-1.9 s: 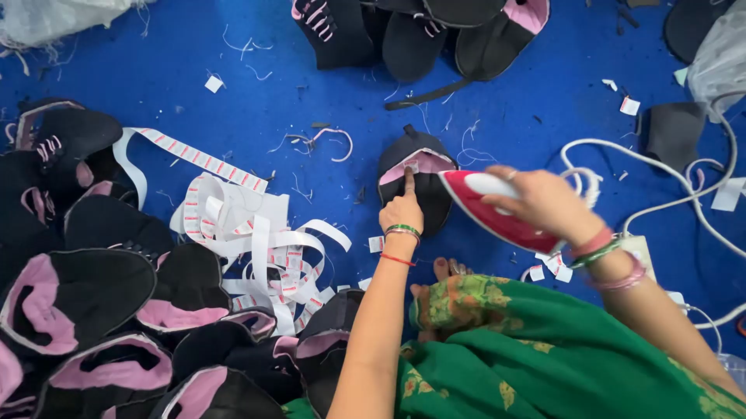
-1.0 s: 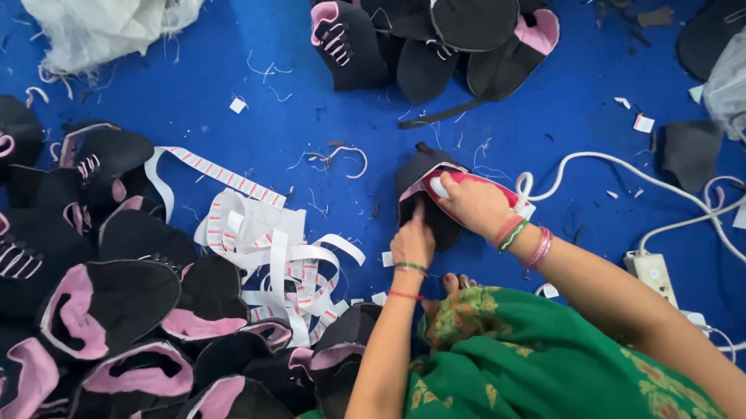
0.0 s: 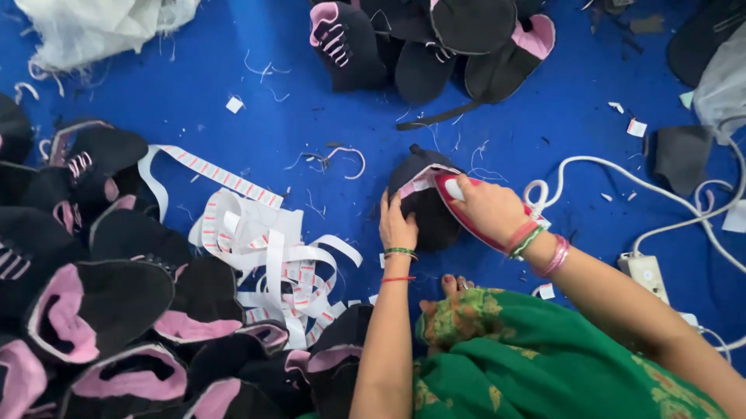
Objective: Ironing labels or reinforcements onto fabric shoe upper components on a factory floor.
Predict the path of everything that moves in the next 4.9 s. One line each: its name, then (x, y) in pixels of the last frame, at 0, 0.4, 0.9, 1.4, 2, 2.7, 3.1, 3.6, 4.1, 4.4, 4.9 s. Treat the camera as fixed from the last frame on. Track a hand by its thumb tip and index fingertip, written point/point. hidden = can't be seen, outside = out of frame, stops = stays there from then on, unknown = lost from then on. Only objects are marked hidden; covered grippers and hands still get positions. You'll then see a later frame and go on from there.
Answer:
red and white electric iron: (484, 209) (460, 203) (481, 208) (467, 201) (560, 128) (565, 141) stops
black shoe upper with pink lining: (99, 310) (99, 310) (99, 310) (99, 310) (99, 310) (68, 270) (442, 211) (443, 218) (445, 203) stops
small white label: (382, 261) (382, 261) (382, 261) (382, 261) (382, 261) (382, 261) (382, 261) (396, 252) (439, 185) stops
left hand: (411, 213)/(398, 189) (411, 218)/(400, 190) (407, 210)/(410, 183) (406, 213)/(401, 182) (415, 65)/(397, 22) (107, 258)/(101, 243) (384, 253)/(392, 238) (398, 249)/(398, 246) (431, 183)/(432, 177) (430, 185)/(432, 177) (433, 214)/(432, 189)
right hand: (452, 204)/(462, 184) (430, 196)/(438, 174) (450, 200)/(460, 183) (433, 197)/(439, 178) (555, 152)/(565, 132) (549, 183)/(553, 185) (455, 222)/(468, 192) (454, 236)/(452, 206) (447, 227)/(452, 190) (447, 226)/(447, 184) (447, 226)/(443, 189)

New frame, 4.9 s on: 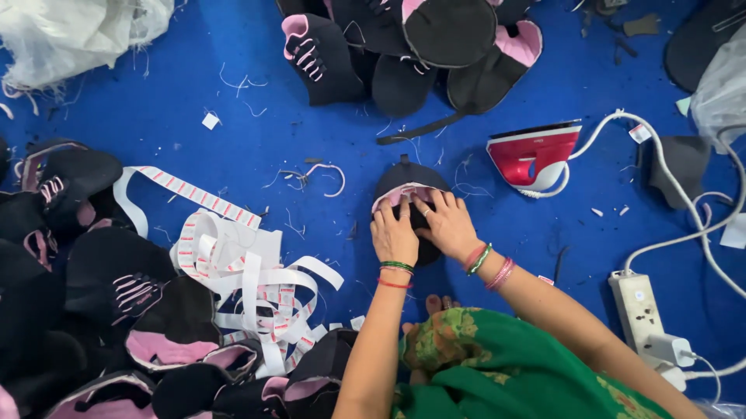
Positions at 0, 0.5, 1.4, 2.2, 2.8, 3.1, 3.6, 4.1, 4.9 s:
red and white electric iron: (534, 157) (534, 157) (452, 227) (448, 219) (439, 230) (439, 231) (428, 224) (436, 233) (444, 237)
left hand: (406, 220)/(405, 196) (404, 219)/(405, 194) (405, 229)/(404, 194) (398, 228)/(399, 204) (397, 238)/(383, 203) (396, 236)/(382, 202) (396, 240)/(383, 208) (393, 236)/(381, 205) (398, 236)/(382, 196)
right hand: (420, 233)/(415, 196) (503, 215)/(516, 204) (432, 228)/(437, 195) (422, 217)/(429, 193) (416, 224)/(421, 197) (417, 226)/(421, 206) (409, 202)/(414, 179) (414, 210)/(425, 194) (422, 233)/(426, 203)

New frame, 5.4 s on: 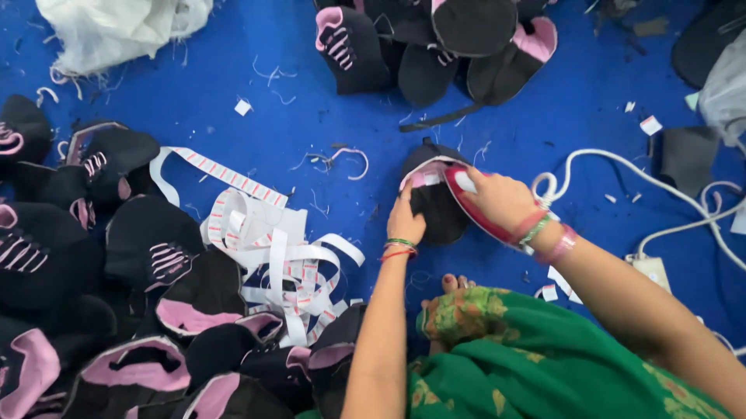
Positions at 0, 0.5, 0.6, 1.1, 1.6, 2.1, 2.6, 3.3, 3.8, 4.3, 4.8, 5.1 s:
red and white electric iron: (490, 205) (520, 138) (523, 120) (533, 149) (546, 161) stops
black shoe upper with pink lining: (200, 298) (200, 298) (200, 298) (192, 309) (422, 233) (419, 230) (437, 225) (438, 219) (437, 222) (436, 216) (433, 201) (430, 200)
small white label: (385, 300) (385, 300) (385, 300) (385, 300) (385, 300) (385, 300) (385, 300) (402, 278) (429, 211) (428, 204) (427, 194) (427, 188)
left hand: (417, 214)/(407, 180) (393, 26)/(379, 15) (383, 115)/(364, 71) (228, 279)/(220, 277) (413, 259)/(421, 252) (377, 293)/(379, 286) (393, 303)/(388, 293) (392, 281)/(390, 280) (422, 210)/(422, 211) (427, 205)/(419, 206) (423, 216)/(425, 192) (429, 223)/(422, 189)
right hand: (463, 195)/(471, 175) (542, 152)/(553, 139) (551, 142)/(550, 122) (549, 171)/(554, 152) (451, 242)/(460, 207) (442, 256)/(435, 227) (451, 261)/(440, 230) (440, 261)/(436, 254) (450, 241)/(445, 212) (446, 237)/(434, 209) (446, 220)/(431, 188) (447, 215)/(436, 189)

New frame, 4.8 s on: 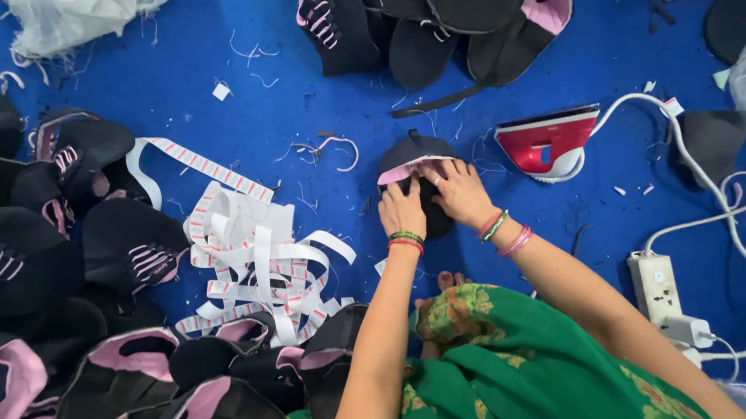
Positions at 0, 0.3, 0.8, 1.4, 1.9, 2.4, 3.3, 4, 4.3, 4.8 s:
red and white electric iron: (547, 143) (547, 143) (542, 129) (467, 178) (461, 187) (447, 197) (442, 207) (460, 209) (446, 196) (471, 189)
left hand: (411, 196)/(414, 171) (418, 203)/(412, 166) (419, 207)/(411, 162) (417, 200)/(415, 163) (418, 202)/(413, 165) (408, 206)/(397, 178) (416, 207)/(401, 177) (413, 207)/(397, 180) (411, 211)/(397, 183) (410, 203)/(408, 161)
right hand: (435, 201)/(420, 166) (436, 196)/(425, 169) (536, 148)/(555, 140) (433, 185)/(441, 162) (435, 182)/(446, 162) (430, 176)/(439, 150) (423, 191)/(430, 161) (436, 193)/(449, 172) (424, 173)/(433, 152) (439, 183)/(452, 164)

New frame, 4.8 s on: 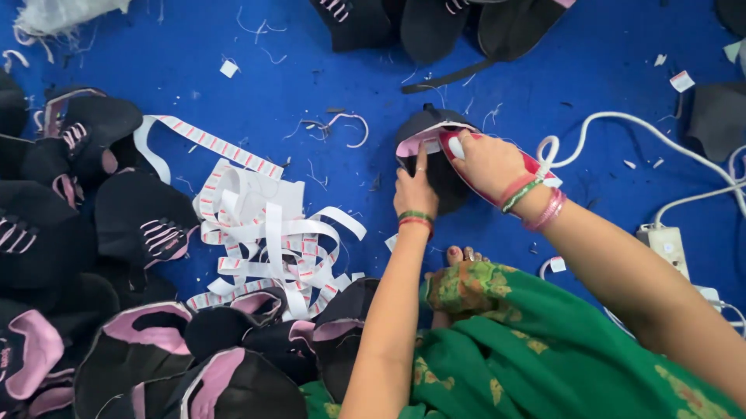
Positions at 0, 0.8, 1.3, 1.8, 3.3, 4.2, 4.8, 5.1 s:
red and white electric iron: (490, 165) (541, 190) (554, 124) (567, 127) stops
black shoe upper with pink lining: (435, 159) outside hidden hidden hidden hidden hidden hidden
black shoe upper with pink lining: (234, 322) (234, 322) (210, 328) (226, 235) (446, 177) (453, 185) stops
small white label: (392, 242) (392, 242) (392, 242) (392, 242) hidden (442, 214) (446, 165) (443, 168)
left hand: (423, 186)/(421, 143) (384, 6)/outside (253, 277)/(243, 272) (237, 247)/(181, 218) (437, 194)/(439, 166) (436, 210)/(437, 208) (436, 165)/(429, 167) (439, 181)/(434, 174)
right hand: (454, 163)/(467, 144) (523, 183)/(539, 164) (566, 128)/(570, 109) (562, 162)/(581, 151) (464, 221)/(465, 169) (462, 198)/(452, 172) (458, 205)/(455, 165) (458, 205)/(447, 171)

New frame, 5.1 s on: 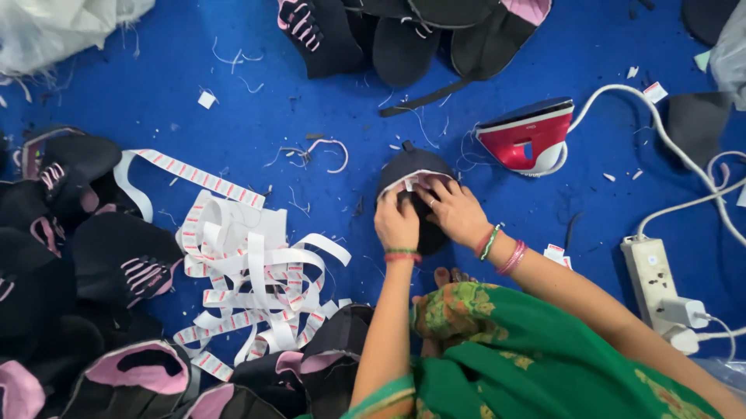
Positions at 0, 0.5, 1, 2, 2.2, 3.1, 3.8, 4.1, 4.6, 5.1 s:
red and white electric iron: (526, 137) (526, 137) (526, 137) (524, 133) (517, 223) (458, 211) (453, 214) (443, 212) (462, 226) (447, 212)
left hand: (409, 196)/(403, 189) (409, 212)/(405, 182) (417, 215)/(405, 178) (413, 211)/(398, 177) (414, 207)/(401, 174) (407, 215)/(400, 179) (400, 217)/(384, 189) (401, 217)/(387, 185) (394, 216)/(385, 179) (397, 219)/(388, 178)
right hand: (429, 220)/(415, 186) (430, 216)/(414, 180) (430, 215)/(414, 179) (529, 164)/(540, 148) (508, 204)/(534, 182) (430, 199)/(457, 182) (427, 196)/(458, 176) (416, 211)/(438, 188) (432, 211)/(458, 189) (419, 202)/(440, 180)

